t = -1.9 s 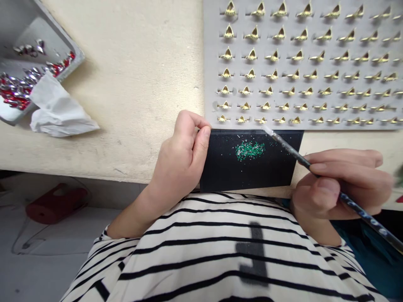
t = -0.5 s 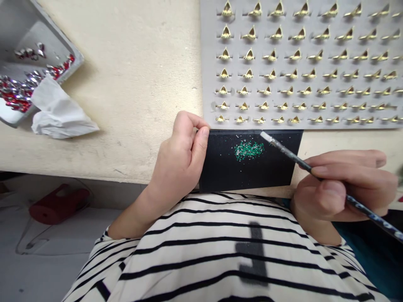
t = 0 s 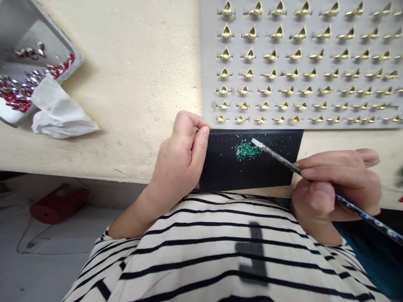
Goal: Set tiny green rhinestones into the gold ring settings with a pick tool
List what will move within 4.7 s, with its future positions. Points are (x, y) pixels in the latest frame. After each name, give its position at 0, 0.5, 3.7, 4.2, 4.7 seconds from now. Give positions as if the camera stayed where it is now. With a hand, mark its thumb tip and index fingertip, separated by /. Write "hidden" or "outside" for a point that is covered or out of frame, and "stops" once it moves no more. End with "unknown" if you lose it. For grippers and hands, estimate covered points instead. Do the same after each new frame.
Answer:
dark patterned pick tool with white tip: (327, 190) (338, 187) hidden hidden (336, 181)
right hand: (308, 179)/(302, 177) (329, 173)/(311, 169) unknown

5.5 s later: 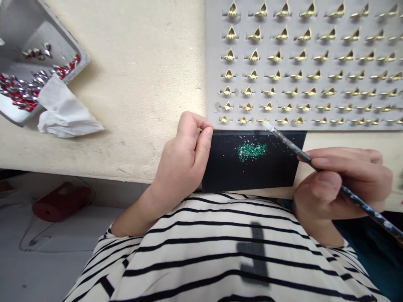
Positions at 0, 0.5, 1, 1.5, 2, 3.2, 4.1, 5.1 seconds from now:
dark patterned pick tool with white tip: (345, 187) (349, 189) (298, 154) (297, 163) (363, 161) hidden hidden (394, 144)
black tray of green rhinestones: (253, 160) (253, 163) (248, 169) (259, 179) (298, 170) (264, 147) hidden (267, 144)
left hand: (207, 133)/(209, 137) (207, 132)/(208, 137) (208, 134)/(207, 140) (224, 143)/(222, 150) (274, 213)/(289, 190) (276, 169)/(285, 189) unknown

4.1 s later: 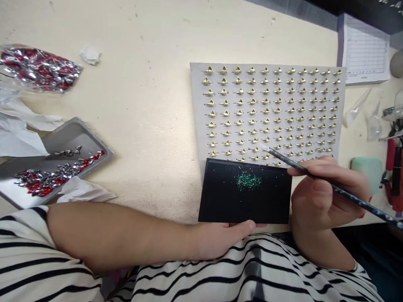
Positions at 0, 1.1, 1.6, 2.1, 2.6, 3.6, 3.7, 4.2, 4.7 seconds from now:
dark patterned pick tool with white tip: (331, 185) (310, 200) (307, 199) (333, 155) (307, 153) (305, 153) stops
right hand: (312, 181)/(313, 166) (295, 195)/(286, 192) (289, 194)/(285, 189) (310, 146)/(307, 132) (293, 147)/(288, 131) (290, 147)/(287, 131) (289, 146)/(286, 130) (289, 147)/(287, 130) (287, 147)/(284, 132)

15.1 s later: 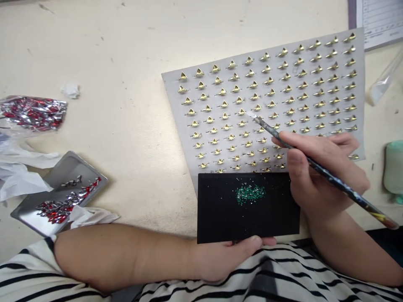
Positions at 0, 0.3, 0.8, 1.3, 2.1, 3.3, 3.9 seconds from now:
dark patterned pick tool with white tip: (314, 164) (321, 162) (324, 149) (311, 160) (303, 162) (308, 162) (303, 160)
right hand: (291, 158)/(284, 138) (297, 154)/(289, 135) (314, 142)/(303, 128) (287, 153)/(283, 135) (282, 154)/(279, 137) (295, 156)/(284, 136) (281, 154)/(281, 135)

